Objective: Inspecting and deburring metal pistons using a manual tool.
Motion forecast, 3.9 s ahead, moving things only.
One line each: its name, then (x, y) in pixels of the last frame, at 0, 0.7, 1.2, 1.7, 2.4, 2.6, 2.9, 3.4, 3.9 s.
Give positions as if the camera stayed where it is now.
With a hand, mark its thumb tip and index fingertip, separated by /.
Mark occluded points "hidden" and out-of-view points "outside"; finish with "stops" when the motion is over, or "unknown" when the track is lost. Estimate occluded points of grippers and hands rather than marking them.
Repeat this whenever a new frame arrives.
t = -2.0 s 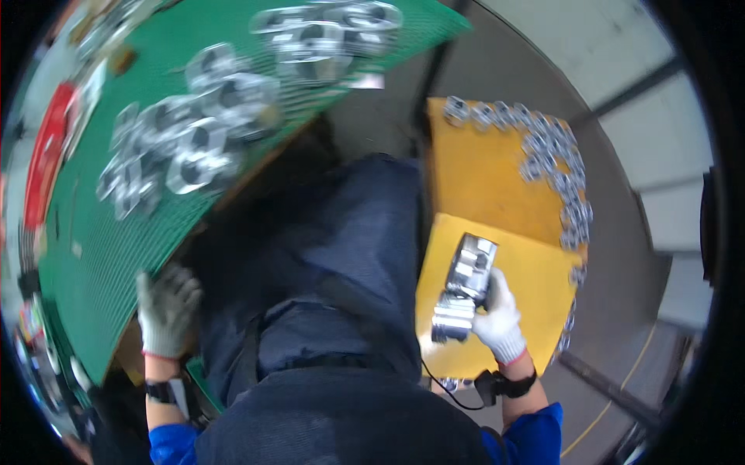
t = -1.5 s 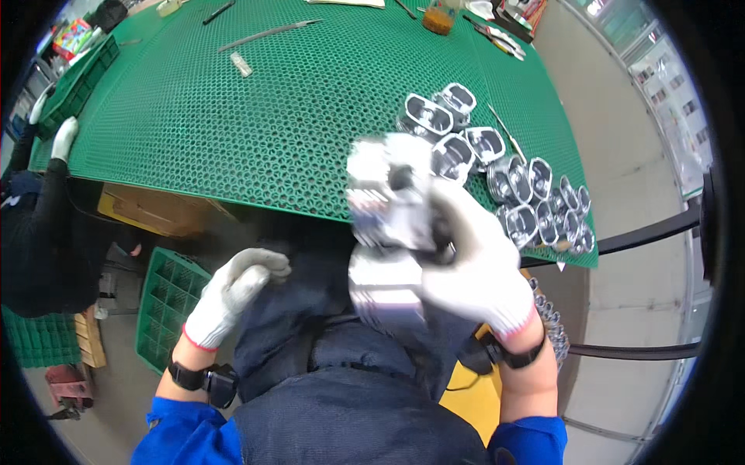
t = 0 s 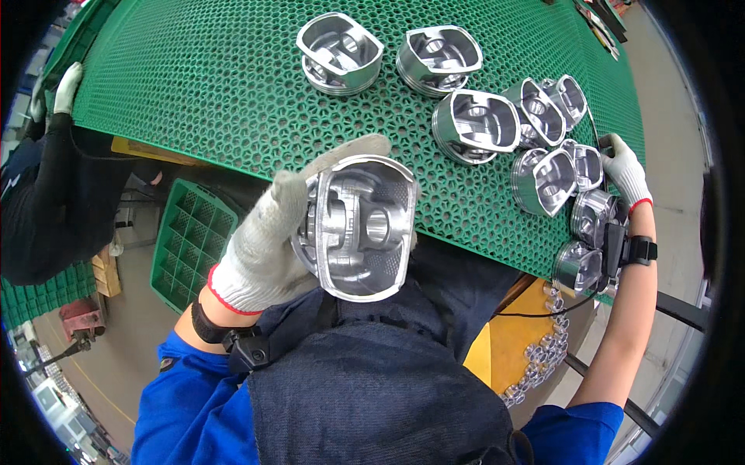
metal piston: (359, 228) (343, 226) (380, 312) (404, 279) (452, 312) (510, 360) (420, 310) (152, 84) (224, 103)
metal piston: (579, 266) (579, 266) (579, 266) (579, 266) (579, 266) (579, 266) (579, 266) (579, 266) (422, 221)
thin metal deburring tool: (595, 130) (684, 280) (459, 305) (456, 301) (452, 296) (447, 330) (461, 253) (459, 295) (456, 332)
left hand: (275, 159)/(379, 142) (269, 132)/(392, 135) (303, 197)/(429, 203) (248, 207)/(419, 151) (435, 330)/(397, 116) (425, 393)/(433, 156) (382, 269)/(396, 190) (128, 87)/(142, 69) (386, 295)/(436, 160)
right hand: (599, 154)/(604, 146) (697, 266)/(700, 241) (460, 314)/(455, 286) (500, 325)/(498, 290) (470, 309)/(458, 285) (457, 336)/(437, 306) (497, 277)/(486, 242) (537, 298)/(572, 272) (439, 324)/(446, 281)

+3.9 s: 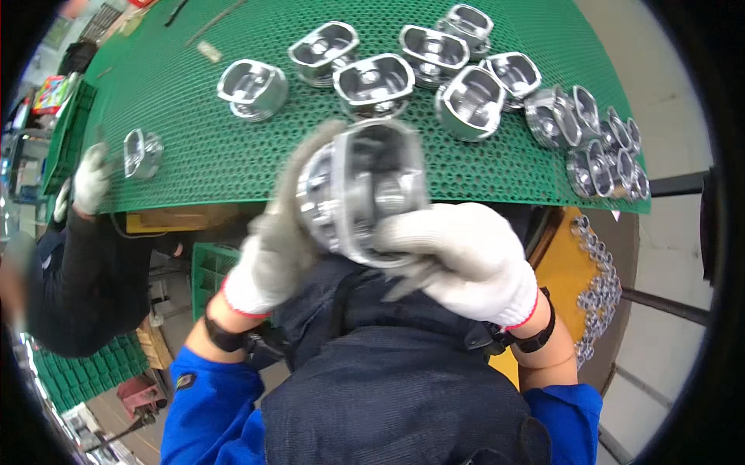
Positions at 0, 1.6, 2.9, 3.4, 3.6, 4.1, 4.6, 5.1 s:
metal piston: (363, 192) (310, 214) (143, 156) (143, 156) (143, 156) (143, 156) hidden hidden
metal piston: (470, 102) (470, 102) (450, 122) (296, 217) (300, 219) (287, 186) (309, 216) (318, 225)
thin metal deburring tool: (413, 279) (413, 238) (476, 156) (424, 203) (402, 222) (426, 224) (404, 254) (403, 239)
left hand: (239, 223)/(332, 133) (233, 197)/(309, 137) (130, 192)/(126, 169) (229, 173)/(335, 146) (229, 170)/(334, 145) (148, 198)/(266, 121) (207, 185)/(320, 149) (307, 252)/(302, 142)
right hand: (404, 279)/(374, 228) (428, 257)/(410, 235) (463, 171)/(459, 144) (470, 239)/(439, 205) (426, 238)/(404, 212) (442, 247)/(421, 215) (426, 264)/(404, 243) (441, 255)/(417, 234)

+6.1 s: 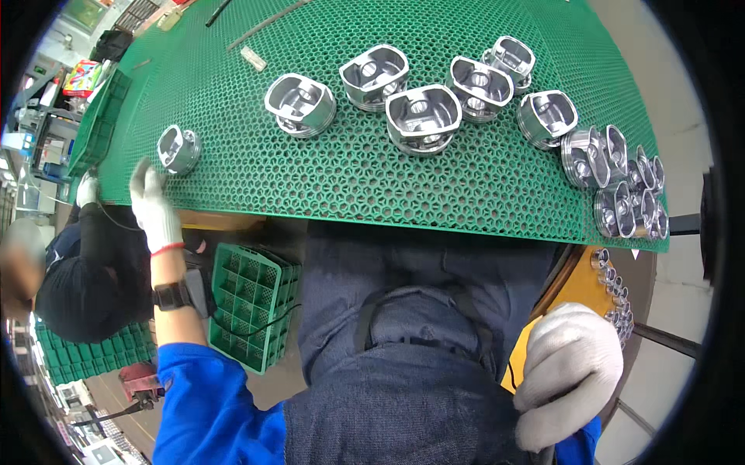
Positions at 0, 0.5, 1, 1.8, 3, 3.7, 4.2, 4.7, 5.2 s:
metal piston: (615, 210) (615, 210) (615, 210) (342, 237) (359, 239) (384, 285) (173, 153) (177, 143) (177, 143)
thin metal deburring tool: hidden hidden hidden hidden (459, 267) (435, 237) (494, 163) (523, 197) (505, 171)
left hand: (161, 162)/(158, 151) (304, 196)/(298, 157) (233, 203)/(266, 162) (266, 200)/(368, 169) (320, 233)/(351, 157) (346, 237)/(413, 238) (161, 169)/(159, 156) (244, 186)/(240, 160) (248, 171)/(238, 151)
right hand: (537, 431)/(519, 434) (549, 434)/(529, 439) (605, 296)/(610, 266) (472, 285)/(447, 246) (470, 285)/(453, 263) (489, 250)/(465, 217) (516, 186)/(508, 159) (534, 209)/(527, 175) (515, 189)/(513, 162)

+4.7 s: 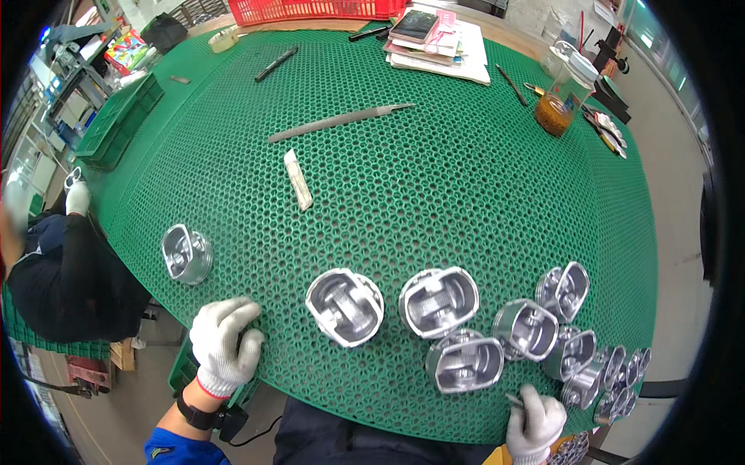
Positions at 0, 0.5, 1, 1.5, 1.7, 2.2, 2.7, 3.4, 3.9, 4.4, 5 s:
metal piston: (464, 362) (464, 362) (464, 362) (464, 362) (464, 362) (464, 362) (464, 362) (464, 362) (381, 412) outside outside
bunch of metal pistons: (624, 386) (624, 386) (624, 386) (624, 386) (624, 386) (622, 374) (634, 395) (492, 229) (501, 250) stops
thin metal deburring tool: (516, 401) (510, 378) (519, 371) (555, 433) hidden hidden hidden (536, 234) (494, 384) outside (417, 455)
left hand: (254, 333)/(255, 310) (260, 320)/(254, 297) (275, 310)/(271, 290) (237, 282)/(238, 261) (230, 288)/(230, 266) (235, 296)/(235, 277) (252, 309)/(250, 289) (248, 317)/(246, 296) (253, 415)/(326, 376) outside/(383, 420) outside/(393, 437)
right hand: (520, 410)/(528, 387) (512, 392)/(520, 375) (521, 385)/(529, 377) (559, 431)/(569, 420) (619, 415)/(630, 401) (620, 381)/(631, 362) (637, 405)/(651, 378) (533, 260)/(523, 221) (408, 447)/(395, 433) outside (464, 464)/(446, 453)

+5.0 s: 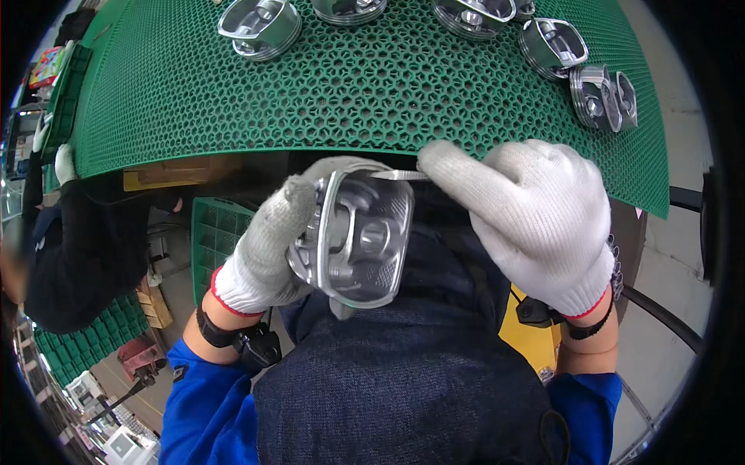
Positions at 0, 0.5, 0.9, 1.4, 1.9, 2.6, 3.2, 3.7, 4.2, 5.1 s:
metal piston: (353, 238) (304, 187) (153, 108) (145, 88) (145, 88) hidden hidden hidden hidden hidden
metal piston: (594, 96) (594, 96) (594, 96) (513, 120) (286, 170) (285, 139) (298, 176) (330, 198) (211, 127) (140, 111)
thin metal deburring tool: (410, 176) (409, 185) (492, 182) (575, 182) (427, 192) (441, 183) (429, 202) (416, 154) (594, 254) hidden
left hand: (279, 169)/(374, 172) (232, 139)/(351, 107) (131, 122)/(146, 99) (221, 179)/(232, 91) (211, 128)/(325, 77) (179, 123)/(316, 79) (267, 186)/(271, 64) (301, 197)/(319, 107) (170, 125)/(211, 96) (172, 176)/(163, 138)
right hand: (490, 187)/(449, 156) (440, 211)/(417, 183) (559, 161)/(571, 116) (527, 180)/(535, 154) (456, 215)/(425, 177) (465, 210)/(442, 174) (460, 221)/(436, 188) (483, 180)/(450, 145) (655, 238)/(644, 191) (642, 149)/(670, 121)

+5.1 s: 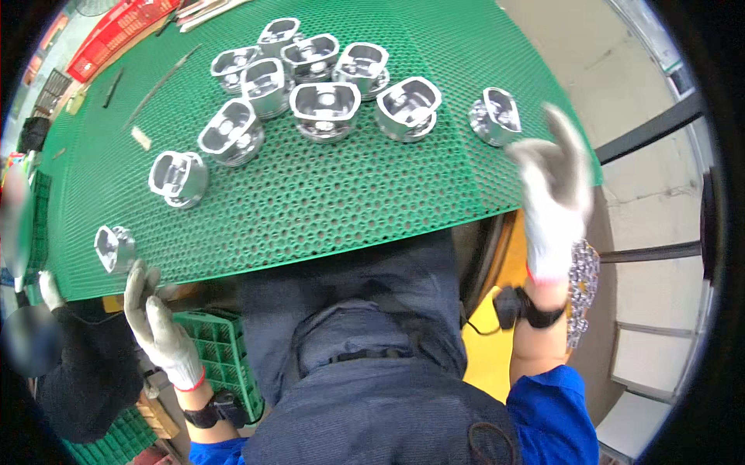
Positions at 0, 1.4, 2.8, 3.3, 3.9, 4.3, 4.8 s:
metal piston: (496, 116) (247, 301) (118, 241) (110, 241) stops
metal piston: (407, 108) (407, 108) (407, 108) (355, 184) (223, 290) (201, 265) (221, 284)
thin metal deburring tool: hidden (324, 329) (417, 166) (397, 201) (319, 277) (342, 260) (318, 303)
left hand: (149, 298)/(136, 268) (236, 340)/(195, 249) (102, 251)/(108, 233) (194, 296)/(178, 244) (175, 267)/(232, 229) (114, 305)/(155, 227) (150, 292)/(226, 240)
right hand: (521, 157)/(547, 108) (353, 336)/(322, 324) (421, 195)/(413, 162) (389, 226)/(383, 202) (336, 286)/(335, 283) (354, 274)/(349, 271) (337, 307)/(336, 300)

